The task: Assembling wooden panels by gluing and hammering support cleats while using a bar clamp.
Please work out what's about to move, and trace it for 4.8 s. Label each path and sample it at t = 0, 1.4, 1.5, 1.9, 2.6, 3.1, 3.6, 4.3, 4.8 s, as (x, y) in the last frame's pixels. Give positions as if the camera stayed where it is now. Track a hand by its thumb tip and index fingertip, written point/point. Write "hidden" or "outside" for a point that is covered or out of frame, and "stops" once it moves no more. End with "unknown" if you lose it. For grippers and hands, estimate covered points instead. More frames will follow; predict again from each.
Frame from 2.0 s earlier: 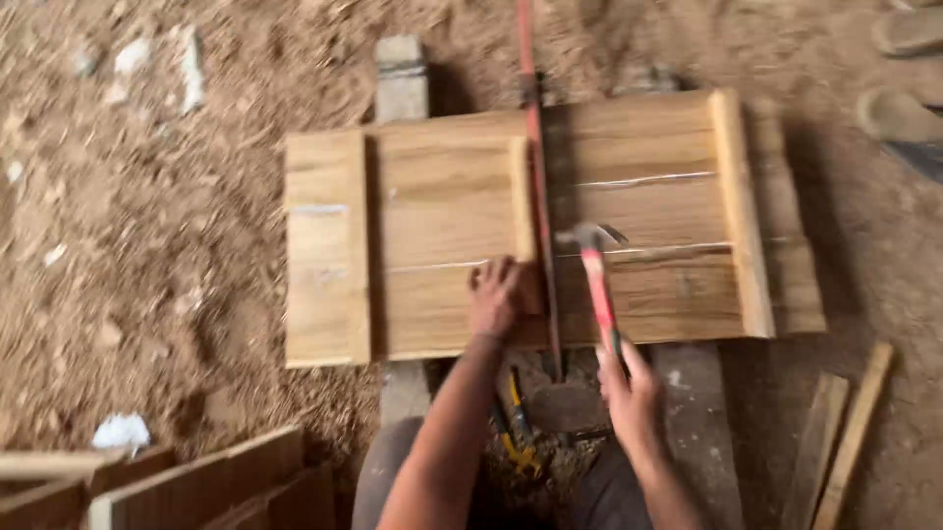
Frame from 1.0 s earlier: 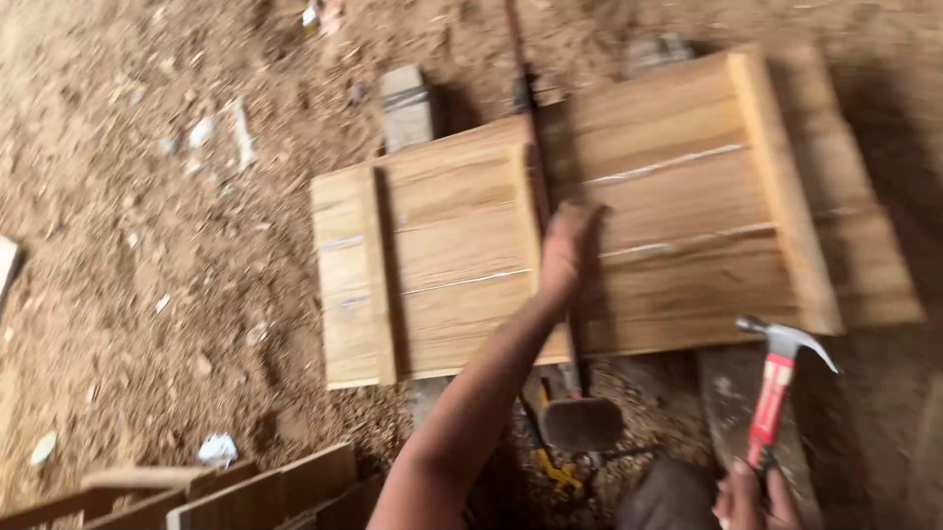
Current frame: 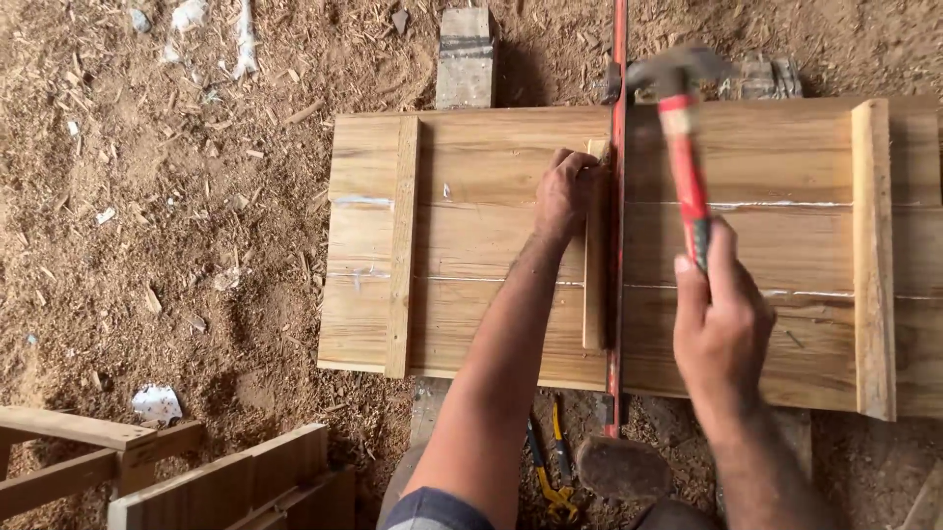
red-handled claw hammer: (685, 165) (655, 183) (753, 163) (783, 193) (710, 163) (628, 230) (674, 282) outside outside
left hand: (593, 170)/(592, 167) (554, 315)/(589, 280) (558, 313)/(587, 281) (567, 310)/(586, 279) (550, 316)/(583, 284) (576, 308)/(588, 282) (566, 311)/(581, 283) (541, 407)/(534, 392) (626, 487)/(611, 483)
right hand: (671, 262)/(694, 225) (666, 261)/(683, 241) (677, 266)/(688, 253) (677, 273)/(685, 258) (663, 262)/(678, 243) (662, 267)/(680, 250) (679, 356)/(696, 340) outside (634, 480)/(654, 490)

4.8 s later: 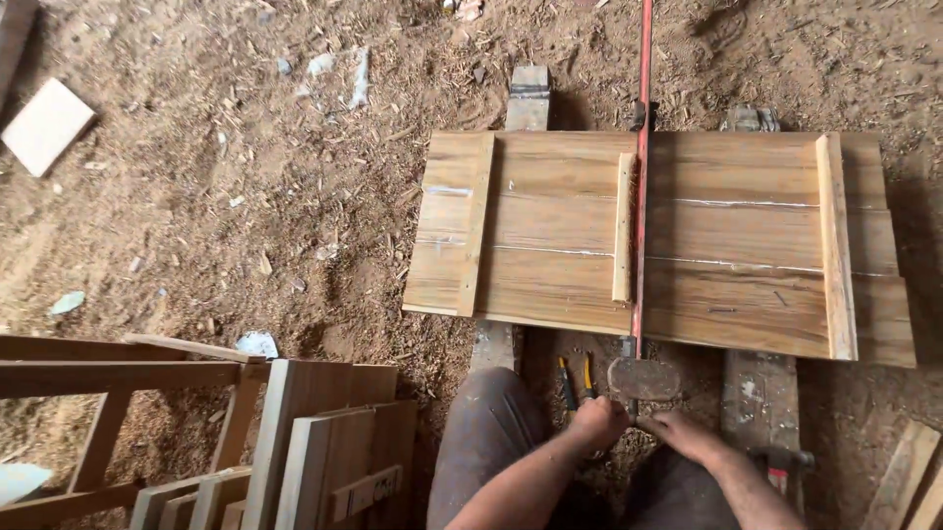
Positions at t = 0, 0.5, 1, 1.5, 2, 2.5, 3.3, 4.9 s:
long red bar clamp: (642, 184) (641, 194) (636, 187) (611, 176) (609, 175) (590, 175) (604, 161) outside
left hand: (631, 417)/(619, 421) (628, 427)/(623, 420) (580, 338)/(586, 348) (627, 348)/(615, 352) (643, 369)/(626, 366) (636, 364)/(621, 361) (630, 346)/(633, 361) (659, 342)/(651, 352)
right hand: (639, 418)/(655, 432) (640, 427)/(662, 441) (588, 430)/(589, 436) (642, 424)/(659, 429) (671, 428)/(676, 433) (591, 442)/(599, 426) (635, 385)/(647, 380) outside

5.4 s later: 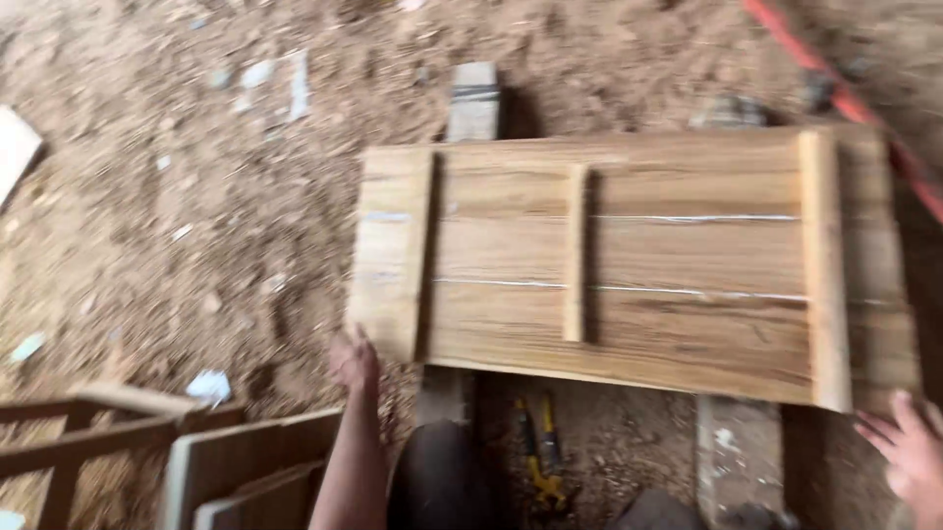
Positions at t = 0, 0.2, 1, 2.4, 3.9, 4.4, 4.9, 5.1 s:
wooden plank panel with cleats: (626, 265) (628, 271) (575, 309) (583, 303) (621, 327) (596, 393) (602, 286) (590, 259)
left hand: (362, 328)/(341, 342) (346, 332)/(357, 342) (339, 373)/(339, 374) (346, 368)/(344, 380) (253, 377)/(254, 378) (127, 338)/(169, 359) (219, 253)/(245, 235) (219, 210)/(254, 201)
right hand: (896, 399)/(883, 396) (890, 392)/(882, 388) (890, 460)/(896, 450) (719, 445)/(726, 448) unknown

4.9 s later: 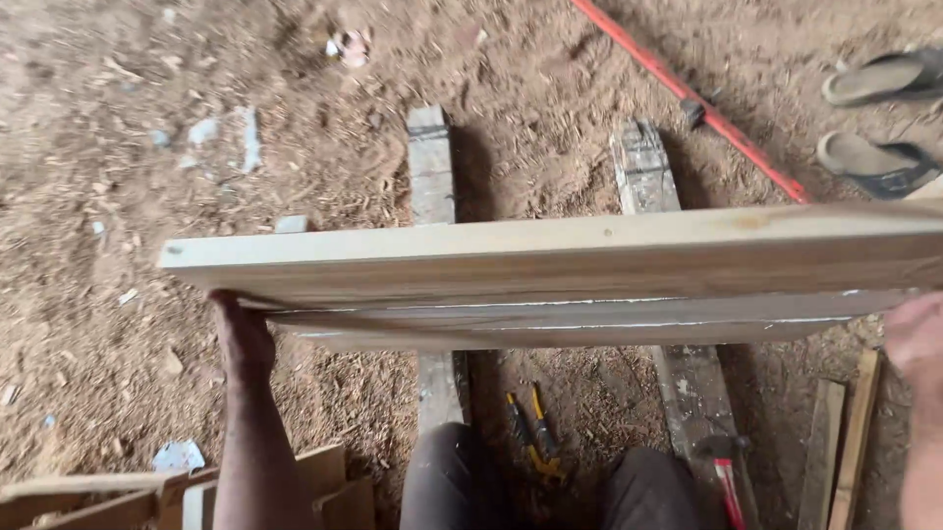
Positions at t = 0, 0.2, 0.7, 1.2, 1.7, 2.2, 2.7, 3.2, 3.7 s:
wooden plank panel with cleats: (567, 280) (555, 258) (537, 284) (519, 289) stops
left hand: (230, 296)/(240, 282) (229, 256)/(248, 249) (312, 232)/(313, 263) (402, 273)/(395, 268) (441, 305)/(436, 297) (423, 300)/(419, 295) (391, 315)/(386, 306) (353, 347)/(349, 340) (332, 355)/(328, 347)
right hand: outside/(937, 276) (938, 248)/(891, 261) (796, 224)/(776, 253) (729, 299)/(775, 286) (720, 288)/(706, 286) (653, 259)/(689, 241) (494, 293)/(542, 252) (438, 303)/(478, 258) (320, 319)/(348, 263)

